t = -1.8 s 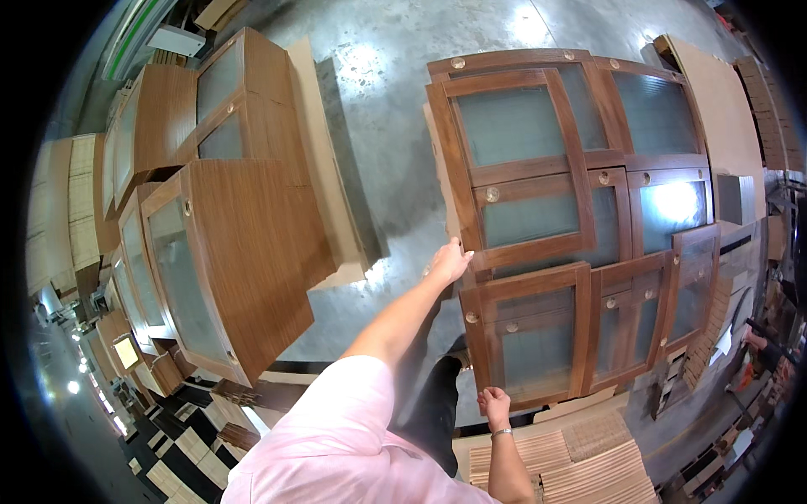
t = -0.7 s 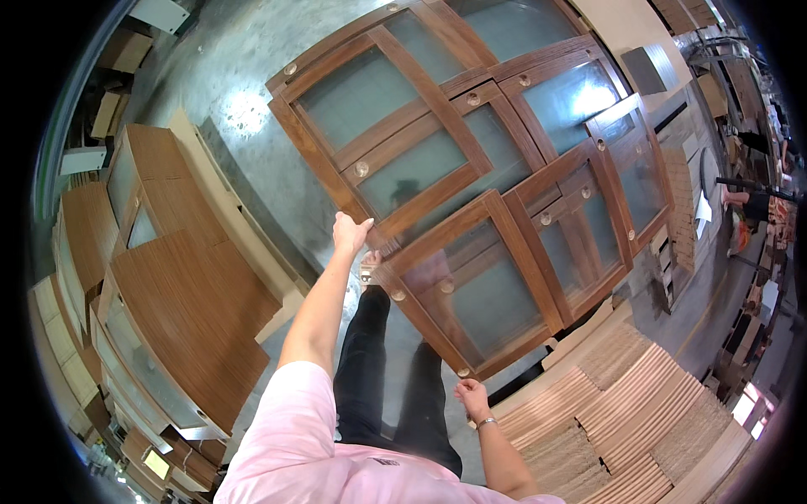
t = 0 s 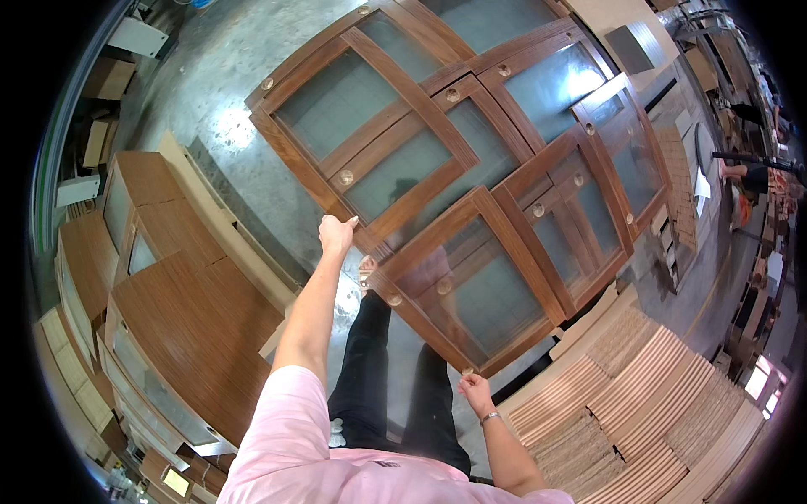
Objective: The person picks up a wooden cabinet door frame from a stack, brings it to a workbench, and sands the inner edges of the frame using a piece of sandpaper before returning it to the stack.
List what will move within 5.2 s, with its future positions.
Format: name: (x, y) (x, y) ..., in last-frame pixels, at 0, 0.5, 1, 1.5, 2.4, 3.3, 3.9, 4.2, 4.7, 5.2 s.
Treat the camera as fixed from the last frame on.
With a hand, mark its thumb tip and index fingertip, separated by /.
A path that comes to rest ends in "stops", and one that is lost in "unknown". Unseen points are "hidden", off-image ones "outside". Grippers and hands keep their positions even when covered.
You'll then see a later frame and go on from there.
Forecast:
wooden cabinet door with glass pane: (464, 280) (471, 281) (479, 288) (479, 284) (471, 277) (460, 278) (467, 285) (469, 287) (473, 290) (479, 286)
left hand: (356, 218)/(338, 223) (349, 210)/(339, 221) (377, 271)/(370, 280) (370, 266)/(366, 277) (361, 253)/(355, 264) (375, 266)/(366, 266) (382, 276)/(374, 284) (382, 276)/(375, 281) (387, 281)/(376, 284) (392, 278)/(380, 279)
right hand: (461, 380)/(460, 380) (471, 376)/(471, 376) (512, 347)/(517, 345) (513, 339)/(514, 344) (499, 338)/(510, 336) (487, 342)/(493, 342) (488, 344)/(498, 348) (486, 344)/(497, 347) (492, 343)/(503, 344) (495, 341)/(499, 352)

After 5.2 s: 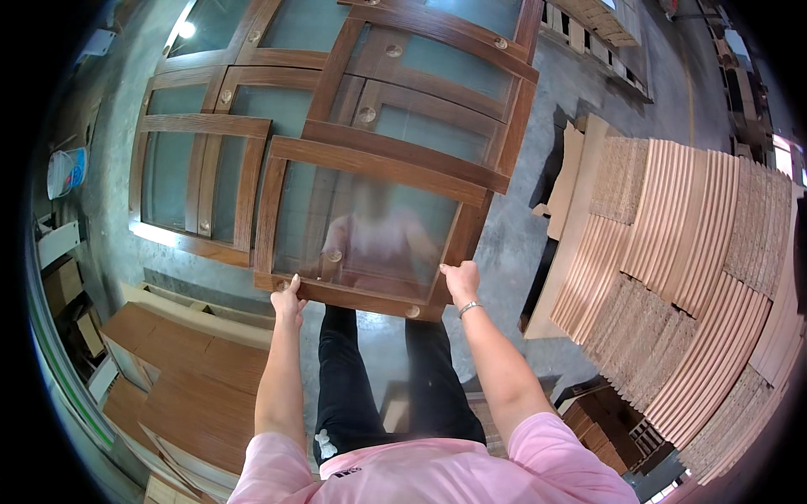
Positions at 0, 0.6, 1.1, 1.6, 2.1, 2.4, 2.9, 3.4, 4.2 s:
left hand: (296, 274)/(294, 281) (290, 270)/(290, 275) (318, 316)/(311, 318) (329, 360)/(328, 362) (374, 419)/(370, 416) (387, 407)/(381, 402) (388, 430)/(382, 428) (350, 395)/(344, 391) (213, 236)/(209, 254)
right hand: (442, 267)/(454, 276) (440, 263)/(451, 271) (466, 318)/(469, 314) (518, 304)/(519, 302) (539, 295)/(541, 291) (552, 316)/(553, 313) (544, 315)/(546, 312) (520, 290)/(522, 288) (482, 382)/(484, 379)

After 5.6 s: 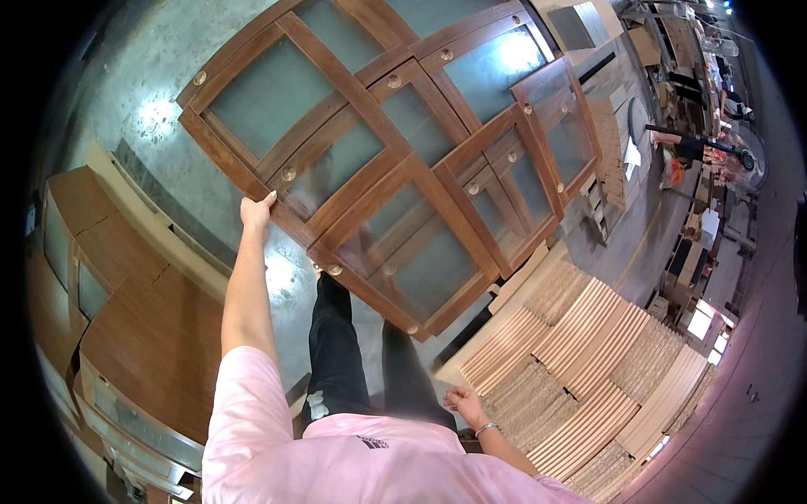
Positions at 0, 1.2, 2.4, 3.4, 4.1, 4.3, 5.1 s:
wooden cabinet door with glass pane: (296, 130) (303, 116) (471, 371) (428, 261) (422, 258) (422, 257) (423, 264)
left hand: (273, 192)/(264, 195) (258, 163)/(263, 161) (399, 400)/(390, 386) (394, 311)/(386, 317) (316, 238)/(302, 234) (320, 241)/(306, 234) (314, 246)/(303, 240)
right hand: (448, 393)/(445, 393) (421, 370)/(418, 366) (483, 322)/(485, 318) (469, 245)/(480, 235) (452, 306)/(454, 309) (439, 305)/(444, 307) (436, 311)/(440, 312)

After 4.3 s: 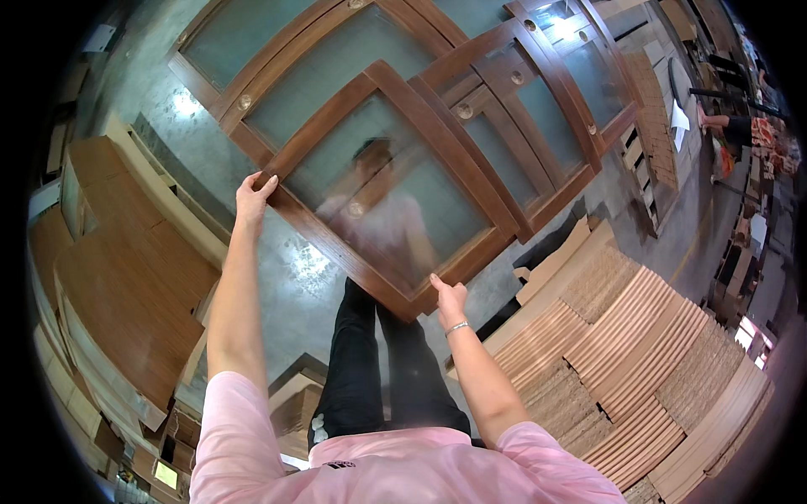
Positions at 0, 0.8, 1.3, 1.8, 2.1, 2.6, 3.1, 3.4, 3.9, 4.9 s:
wooden cabinet door with glass pane: (385, 189) (381, 196) (381, 195) (381, 198) (379, 199) (381, 198) (377, 197) (374, 199) (378, 197) (388, 209)
left hand: (275, 176)/(267, 172) (269, 183)/(264, 179) (267, 180)/(262, 176) (265, 182)/(259, 175) (265, 184)/(261, 176) (274, 200)/(271, 204) (320, 233)/(323, 228) (320, 235)/(324, 232) (321, 233)/(322, 230) (363, 133)/(357, 117)
right hand: (434, 274)/(443, 279) (428, 281)/(436, 284) (426, 280)/(436, 283) (423, 282)/(435, 284) (423, 283)/(435, 287) (440, 276)/(463, 276) (471, 222)/(492, 203) (471, 222)/(490, 205) (472, 222)/(492, 204) (530, 215)/(534, 221)

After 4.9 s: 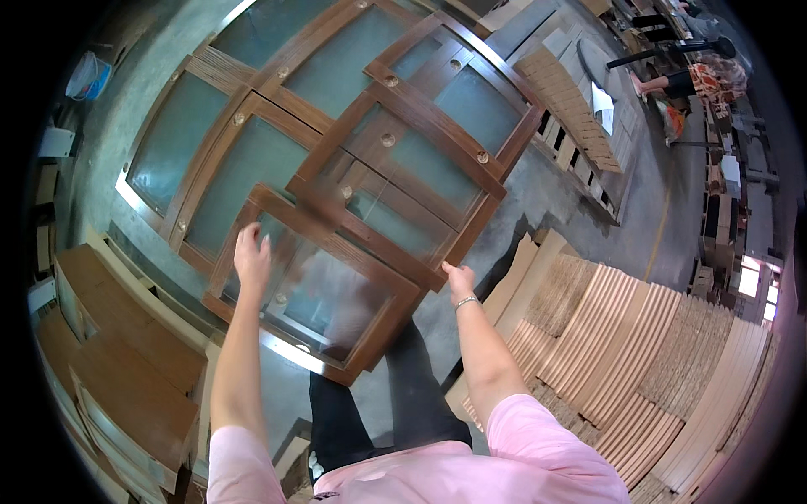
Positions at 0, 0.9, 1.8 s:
left hand: (269, 236)/(262, 224) (291, 181)/(287, 164) (293, 181)/(274, 179)
right hand: (447, 261)/(457, 263) (438, 265)/(440, 260) (428, 145)/(448, 113)

